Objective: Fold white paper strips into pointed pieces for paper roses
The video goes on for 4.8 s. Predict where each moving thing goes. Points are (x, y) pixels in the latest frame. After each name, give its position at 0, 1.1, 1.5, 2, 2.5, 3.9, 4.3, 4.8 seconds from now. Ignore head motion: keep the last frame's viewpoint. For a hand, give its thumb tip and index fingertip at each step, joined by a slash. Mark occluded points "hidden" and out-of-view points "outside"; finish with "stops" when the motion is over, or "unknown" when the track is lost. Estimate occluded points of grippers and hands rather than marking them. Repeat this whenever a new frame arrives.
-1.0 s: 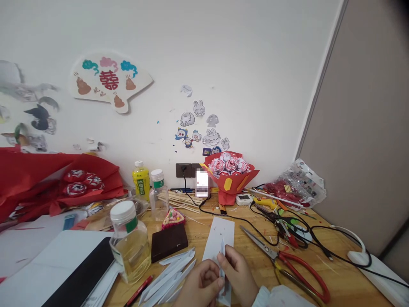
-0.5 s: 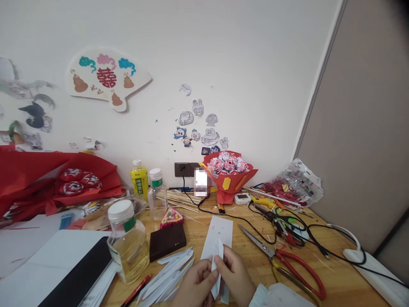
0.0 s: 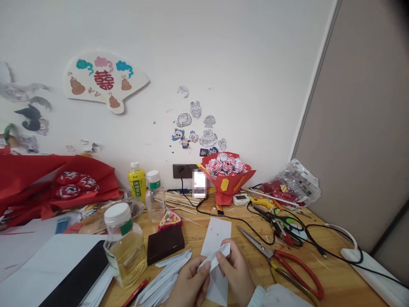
folded white paper strip: (214, 258) (213, 258) (215, 267) (216, 266) (217, 262) (213, 273) (213, 275) (212, 268)
left hand: (213, 259)/(212, 270) (208, 259)/(211, 252) (217, 267)/(216, 271) (218, 269)/(215, 272) (218, 269)/(217, 277) (215, 266)/(216, 279) (216, 267)/(215, 283) (211, 263)/(210, 280)
right hand: (217, 251)/(218, 251) (221, 247)/(218, 256) (218, 249)/(216, 256) (217, 250)/(214, 255) (224, 242)/(218, 249) (220, 248)/(215, 258) (220, 249)/(218, 262) (212, 256)/(216, 269)

